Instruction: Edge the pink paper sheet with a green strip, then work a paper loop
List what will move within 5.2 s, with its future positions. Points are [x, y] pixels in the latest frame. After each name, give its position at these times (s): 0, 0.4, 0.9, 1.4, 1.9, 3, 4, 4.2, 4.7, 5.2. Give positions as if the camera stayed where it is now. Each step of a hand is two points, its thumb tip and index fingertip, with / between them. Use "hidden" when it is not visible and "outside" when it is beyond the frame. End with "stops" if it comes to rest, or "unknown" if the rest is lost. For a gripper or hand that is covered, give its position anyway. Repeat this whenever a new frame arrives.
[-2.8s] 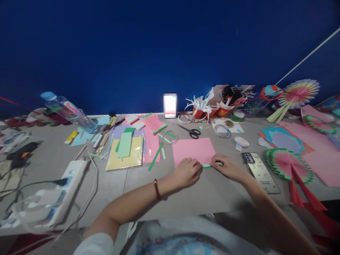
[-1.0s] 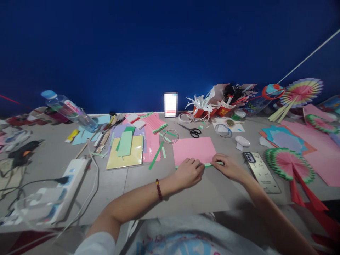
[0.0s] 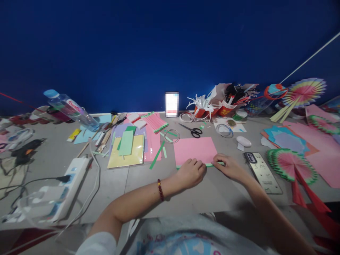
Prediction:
right hand: [212, 161]/[216, 166] [212, 161]/[215, 166] [212, 161]/[216, 166] [212, 161]/[215, 166] [214, 159]/[217, 165] [212, 162]/[215, 166] [213, 162]/[216, 167] [212, 161]/[216, 166] [220, 161]/[222, 166] [219, 161]/[222, 166]

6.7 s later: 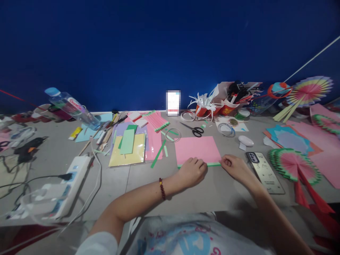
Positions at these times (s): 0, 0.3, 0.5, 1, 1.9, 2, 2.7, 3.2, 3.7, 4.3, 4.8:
pink paper sheet: [198, 152] [198, 152] [198, 152] [198, 152] [198, 152] [198, 152] [198, 152] [198, 152] [206, 155] [201, 170] [191, 169]
short light green paper strip: [214, 164] [214, 163] [213, 164] [213, 164] [213, 164] [213, 164] [213, 164] [213, 164] [215, 174] [184, 192] [174, 186]
long dark green paper strip: [158, 154] [158, 154] [158, 154] [158, 154] [158, 154] [158, 154] [158, 154] [158, 154] [158, 154] [158, 154] [163, 144]
left hand: [203, 173]/[205, 166] [203, 173]/[205, 167] [202, 173]/[205, 166] [204, 173]/[204, 168] [202, 172]/[204, 166] [203, 172]/[202, 167] [202, 172]/[201, 170] [202, 179]/[200, 177] [204, 181]/[204, 169] [189, 170]/[191, 161] [163, 145]/[163, 143]
right hand: [221, 161]/[224, 165] [219, 160]/[225, 165] [228, 158]/[231, 163] [208, 174]/[204, 164] [220, 172]/[214, 164] [214, 173]/[208, 165] [212, 173]/[208, 164] [213, 173]/[209, 164] [216, 182]/[216, 175] [188, 201]/[183, 185] [179, 203]/[173, 185]

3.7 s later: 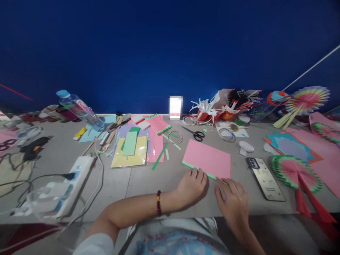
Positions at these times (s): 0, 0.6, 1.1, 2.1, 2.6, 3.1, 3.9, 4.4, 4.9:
pink paper sheet: [207, 159] [202, 174] [191, 173] stops
short light green paper strip: [216, 178] [185, 195] [174, 189] [171, 187] stops
long dark green paper strip: [160, 157] [160, 157] [165, 146] [163, 148] [160, 162] [158, 161] [158, 163] [162, 135] [170, 133]
thin white tape roll: [175, 137] [175, 137] [175, 137] [175, 137] [175, 137] [175, 137] [173, 136] [176, 126] [183, 132]
left hand: [205, 185]/[205, 173] [189, 174]/[192, 164] [164, 148]/[164, 145] [165, 146]/[166, 144] [165, 145]/[166, 146] [163, 143]/[165, 142] [164, 143]/[167, 141] [171, 129]/[176, 128] [179, 131]/[182, 125]
right hand: [217, 186]/[216, 179] [188, 205]/[183, 189] [179, 207]/[173, 188] [192, 126]/[189, 124] [195, 126]/[192, 123] [192, 127]/[189, 127] [177, 140]/[176, 142] [180, 132]/[178, 128] [187, 121]/[189, 116]

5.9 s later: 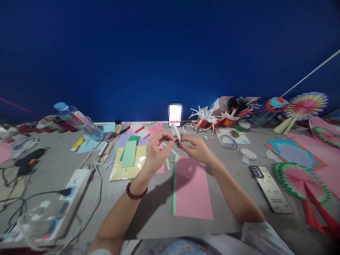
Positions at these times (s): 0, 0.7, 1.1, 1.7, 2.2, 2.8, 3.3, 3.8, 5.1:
thin white tape roll: [177, 135] [181, 141] [186, 148] [189, 148] [189, 148] [186, 148] [182, 148] [178, 145] [180, 136]
left hand: [173, 140]/[173, 140] [173, 143]/[181, 141] [177, 143]/[179, 140] [179, 146]/[184, 146] [179, 146]/[186, 144] [180, 147]/[185, 144] [175, 138]/[174, 135] [173, 137]/[171, 135] [167, 133]/[163, 128]
right hand: [177, 146]/[176, 146] [184, 143]/[176, 143] [188, 136]/[180, 138] [188, 135]/[180, 138] [188, 135]/[180, 137] [187, 136]/[179, 138] [179, 136]/[183, 138] [175, 145]/[175, 146] [182, 139]/[182, 128]

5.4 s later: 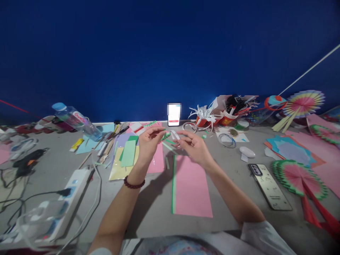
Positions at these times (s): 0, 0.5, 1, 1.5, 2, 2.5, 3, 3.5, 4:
thin white tape roll: [175, 139] [181, 149] [191, 158] [182, 154] stops
left hand: [166, 132]/[164, 130] [167, 131]/[165, 131] [173, 136]/[171, 133] [177, 138]/[174, 136] [176, 138]/[174, 136] [177, 139]/[175, 137] stops
right hand: [178, 141]/[176, 134] [179, 141]/[180, 141] [178, 141]/[179, 142] [178, 141]/[177, 139] [178, 141]/[182, 127] stops

